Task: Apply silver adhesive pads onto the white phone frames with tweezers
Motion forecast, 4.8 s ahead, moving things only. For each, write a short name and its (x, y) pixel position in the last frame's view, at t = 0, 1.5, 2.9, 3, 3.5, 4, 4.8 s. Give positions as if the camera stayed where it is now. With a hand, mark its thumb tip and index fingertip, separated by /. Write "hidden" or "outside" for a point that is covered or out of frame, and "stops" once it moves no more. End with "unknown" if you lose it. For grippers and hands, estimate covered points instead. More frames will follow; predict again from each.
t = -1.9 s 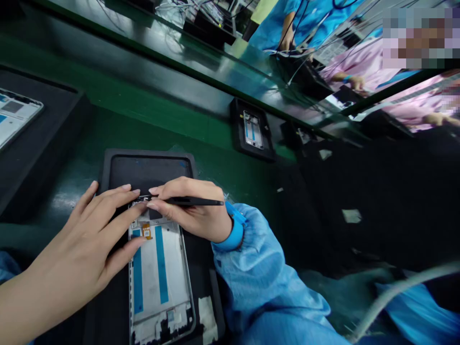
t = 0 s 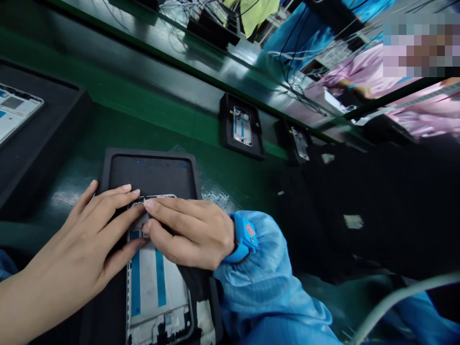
black tweezers: hidden (192, 211) (185, 194) (178, 185) (177, 173) (181, 173) (169, 178)
right hand: (151, 231)/(152, 229) (155, 216)/(155, 212) (148, 206)/(152, 197) (143, 201)/(148, 191) (145, 190)/(153, 184) (146, 188)/(154, 183) (137, 195)/(146, 186)

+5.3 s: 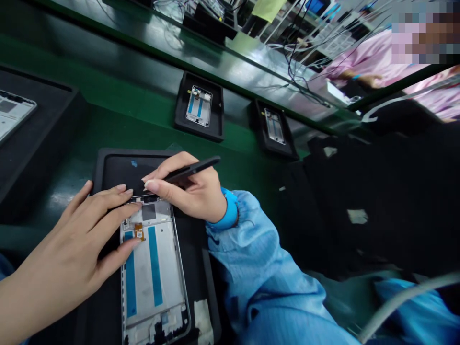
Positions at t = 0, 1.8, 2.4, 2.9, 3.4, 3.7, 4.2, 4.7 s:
black tweezers: (184, 172) hidden (206, 238) (316, 244) (305, 246) (300, 240) (359, 238) (254, 227)
black tray with white phone frame: (199, 106) hidden (141, 252) (129, 285) stops
small silver adhesive pad: hidden hidden hidden hidden hidden hidden (267, 222) (220, 218)
left hand: (136, 243)/(143, 207) (92, 185)/(91, 158) (61, 183)/(61, 141) (134, 223)/(154, 176) (250, 270)/(255, 244) (242, 259)/(254, 249) (290, 242)/(252, 227) (172, 221)/(161, 221)

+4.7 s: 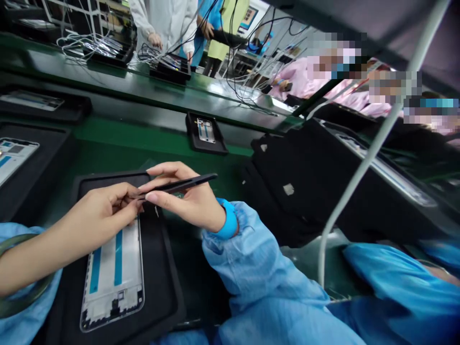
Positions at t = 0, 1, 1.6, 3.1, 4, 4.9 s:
black tweezers: (178, 186) (141, 182) (136, 187) (139, 168) (130, 181) (129, 181)
small silver adhesive pad: (172, 195) (108, 199) (105, 202) hidden hidden hidden
left hand: (142, 203)/(137, 209) (101, 245)/(104, 215) (97, 245)/(103, 217) (95, 236)/(112, 218) (97, 234)/(110, 210) (95, 232)/(109, 211)
right hand: (147, 197)/(149, 173) (114, 186)/(132, 186) (104, 195)/(121, 194) (109, 170)/(122, 175) (106, 191)/(113, 187) (104, 193)/(115, 187)

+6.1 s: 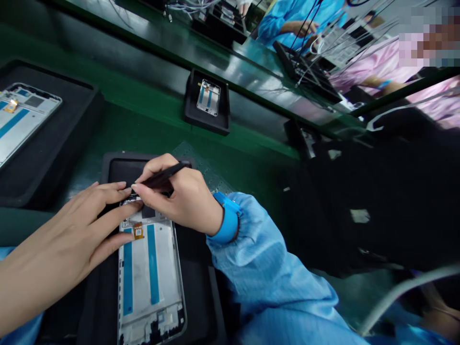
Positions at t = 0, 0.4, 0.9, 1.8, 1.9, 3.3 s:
black tweezers: (162, 175) (178, 175) (177, 176) (181, 175) (181, 170) (171, 161)
left hand: (127, 234)/(143, 203) (127, 236)/(137, 205) (129, 202)/(131, 193) (131, 197)/(129, 198) (130, 199)/(131, 196) (133, 219)/(132, 211)
right hand: (134, 186)/(140, 181) (145, 185)/(159, 181) (144, 191)/(153, 183) (146, 184)/(156, 182) (146, 181)/(157, 178) (168, 165)/(165, 157)

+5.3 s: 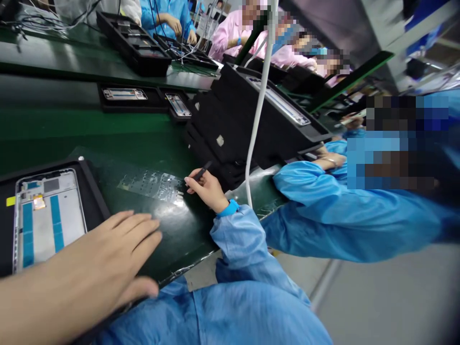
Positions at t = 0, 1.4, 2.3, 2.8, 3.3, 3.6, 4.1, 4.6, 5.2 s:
black tweezers: (199, 174) (75, 156) (56, 151) (46, 161) (49, 165) (53, 166) (55, 165) (48, 152) (45, 162)
small silver adhesive pad: hidden hidden (11, 184) (5, 203) (10, 207) (16, 207) hidden hidden hidden
left hand: (151, 287)/(161, 244) (64, 202)/(63, 219) (40, 264)/(35, 217) (37, 252)/(39, 222) (31, 251)/(34, 223) (33, 253)/(35, 224) (35, 247)/(40, 214) (29, 242)/(41, 215) (37, 243)/(37, 212)
right hand: (184, 178)/(190, 177) (26, 184)/(51, 167) (12, 151)/(45, 159) outside/(38, 174) (1, 182)/(40, 180) (6, 185)/(42, 182) (9, 185)/(43, 181) (1, 158)/(43, 159) (3, 179)/(35, 175)

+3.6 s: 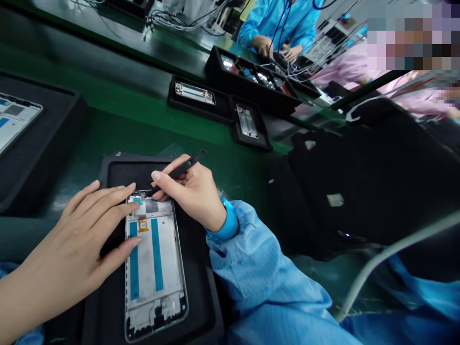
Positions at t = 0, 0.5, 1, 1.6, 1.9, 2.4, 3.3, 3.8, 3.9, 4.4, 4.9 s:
black tweezers: (180, 170) (180, 169) (190, 159) (178, 165) (172, 170) (170, 170) (169, 170) (167, 171) (164, 173) (171, 170) (164, 169)
left hand: (137, 241)/(139, 211) (137, 235)/(145, 204) (137, 229)/(144, 204) (140, 232)/(143, 200) (140, 234)/(142, 202) (139, 234)/(141, 200) (140, 232)/(140, 201) (143, 233)/(141, 199) (141, 232)/(141, 198) (140, 233)/(141, 200) (134, 231)/(141, 201)
right hand: (147, 176)/(160, 178) (147, 176)/(160, 177) (163, 155)/(174, 159) (150, 172)/(159, 170) (143, 181)/(153, 174) (138, 182)/(151, 174) (140, 179)/(150, 176) (140, 179)/(148, 176) (137, 184)/(143, 182) (139, 182)/(153, 175) (136, 178)/(147, 175)

